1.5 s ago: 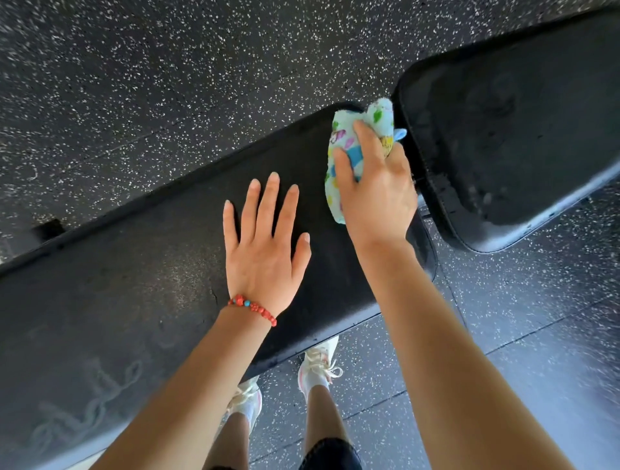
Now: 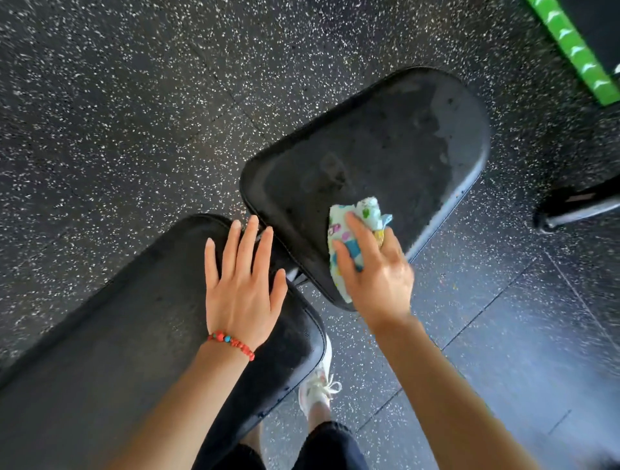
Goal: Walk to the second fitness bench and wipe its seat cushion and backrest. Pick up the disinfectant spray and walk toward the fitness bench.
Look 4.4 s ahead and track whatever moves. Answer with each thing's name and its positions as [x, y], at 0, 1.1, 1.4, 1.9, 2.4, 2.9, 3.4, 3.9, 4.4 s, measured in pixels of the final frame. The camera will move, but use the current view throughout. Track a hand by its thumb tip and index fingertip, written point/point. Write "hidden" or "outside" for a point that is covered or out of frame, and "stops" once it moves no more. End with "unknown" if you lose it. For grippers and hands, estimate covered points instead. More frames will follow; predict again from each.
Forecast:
colorful patterned cloth: [353, 244] [298, 164] [398, 112] [456, 99] [467, 141] [401, 259] [593, 406] hidden hidden
left hand: [276, 265]/[261, 228] [300, 241]/[271, 212] [330, 220]/[305, 188] [343, 216]/[316, 182] [346, 215]/[320, 179] [346, 242]/[335, 206] [414, 329]/[407, 269] unknown
right hand: [336, 240]/[342, 218] [287, 168]/[288, 148] [387, 103]/[395, 77] [446, 91]/[454, 66] [453, 137]/[464, 116] [388, 258]/[391, 233] [579, 366]/[615, 346] unknown

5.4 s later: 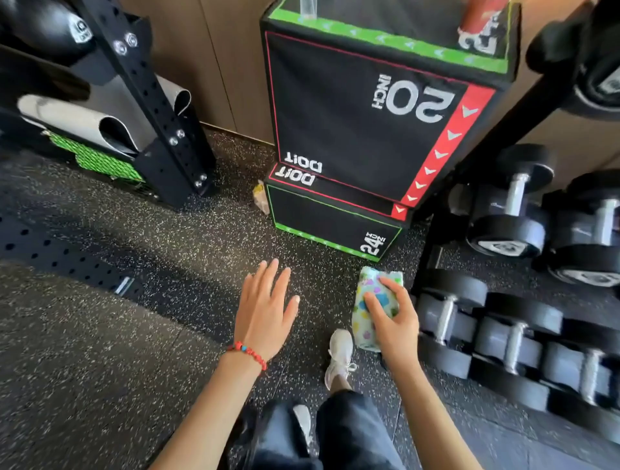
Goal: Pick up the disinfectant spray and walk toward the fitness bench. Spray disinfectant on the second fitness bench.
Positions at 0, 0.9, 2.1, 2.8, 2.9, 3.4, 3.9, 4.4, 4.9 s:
colorful patterned cloth: [376, 305] [371, 64] [349, 2] [288, 33] [274, 47] [217, 151] [172, 327] [83, 427] [46, 448]
clear spray bottle: [308, 7] [308, 7] [289, 15] [254, 104] [249, 124] [226, 236] [231, 409] outside outside
left hand: [294, 292]/[285, 267] [309, 64]/[301, 48] outside [259, 45]/[253, 46] [251, 66]/[246, 71] [202, 185]/[212, 194] [180, 423]/[193, 412] outside outside
right hand: [366, 293]/[376, 280] [366, 57]/[373, 42] outside [278, 31]/[277, 13] [265, 46]/[262, 30] [204, 155]/[187, 141] [156, 340]/[130, 335] [66, 447]/[34, 452] [30, 469]/outside

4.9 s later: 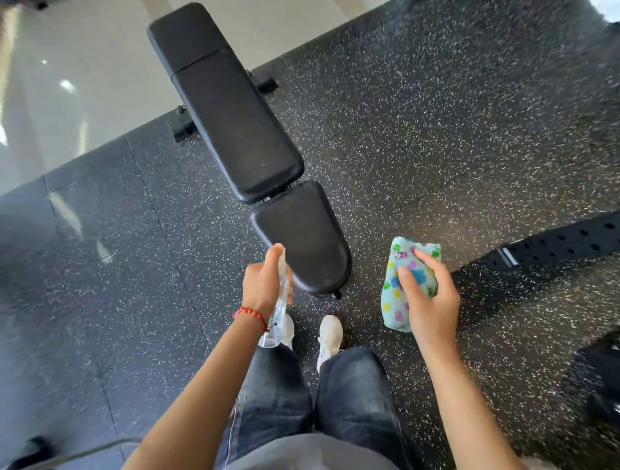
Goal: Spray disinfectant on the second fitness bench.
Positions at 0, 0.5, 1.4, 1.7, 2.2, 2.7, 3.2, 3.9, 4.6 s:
colorful patterned cloth: [408, 281] [368, 248] [234, 172] [233, 136] [224, 66] [177, 10] outside outside outside
clear spray bottle: [277, 300] [242, 290] [145, 173] [147, 153] [142, 90] [107, 41] [86, 10] outside outside
left hand: [281, 243]/[280, 276] [243, 238]/[239, 268] [157, 136]/[160, 163] [159, 115]/[151, 141] [140, 59]/[140, 81] [108, 15]/[104, 32] outside/[95, 0] outside outside
right hand: [400, 265]/[410, 249] [361, 236]/[369, 219] [235, 162]/[243, 149] [235, 130]/[239, 115] [223, 62]/[227, 46] [179, 8]/outside outside outside outside

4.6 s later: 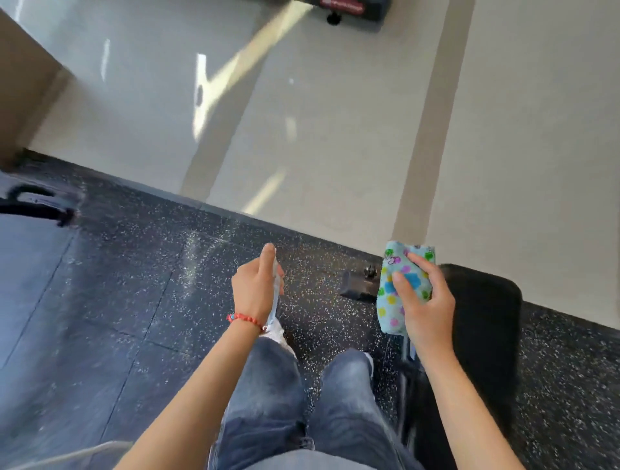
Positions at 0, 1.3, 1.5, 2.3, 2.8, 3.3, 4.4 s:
colorful patterned cloth: [403, 286] outside outside outside outside outside outside
clear spray bottle: [274, 293] outside outside outside outside outside outside
left hand: [268, 243]/[282, 282] outside outside outside outside outside outside
right hand: [394, 271]/[405, 255] outside outside outside outside outside outside

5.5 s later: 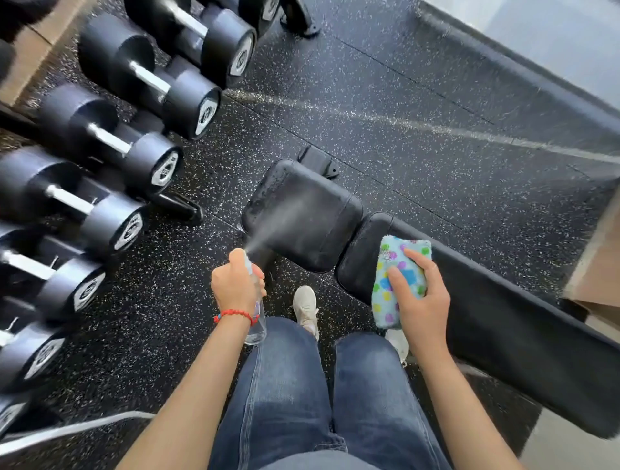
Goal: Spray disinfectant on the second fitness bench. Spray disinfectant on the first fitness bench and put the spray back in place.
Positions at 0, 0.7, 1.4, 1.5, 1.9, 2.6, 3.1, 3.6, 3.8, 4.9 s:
colorful patterned cloth: [399, 279] [388, 282] outside outside outside outside outside outside outside outside
clear spray bottle: [253, 300] [270, 361] outside outside outside outside outside outside outside outside
left hand: [245, 254]/[266, 277] [232, 324]/[271, 328] outside outside outside outside outside outside outside outside
right hand: [390, 268]/[402, 253] [371, 275]/[377, 257] outside outside outside outside outside outside outside outside

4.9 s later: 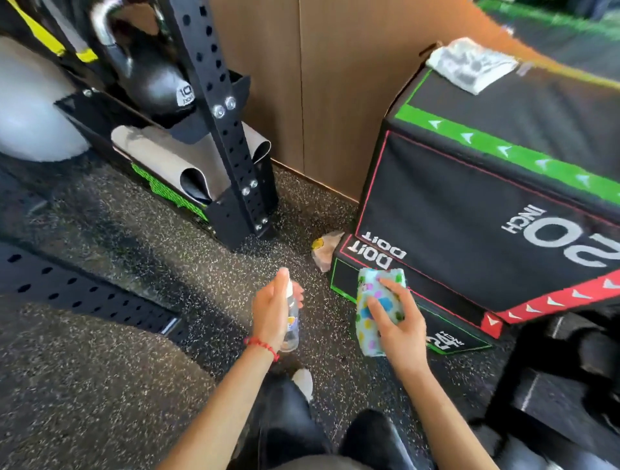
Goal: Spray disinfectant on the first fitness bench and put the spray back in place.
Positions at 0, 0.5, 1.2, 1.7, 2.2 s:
colorful patterned cloth: [380, 310] [444, 247] [529, 141] [510, 120] [498, 123]
clear spray bottle: [290, 316] [356, 219] [470, 98] [478, 73] [479, 71]
left hand: [280, 268]/[301, 295] [358, 180]/[368, 207] [475, 52]/[484, 87] [488, 32]/[490, 68] [491, 36]/[490, 72]
right hand: [369, 297]/[376, 283] [442, 236]/[450, 223] [528, 127]/[536, 116] [512, 105]/[519, 99] [499, 109]/[507, 105]

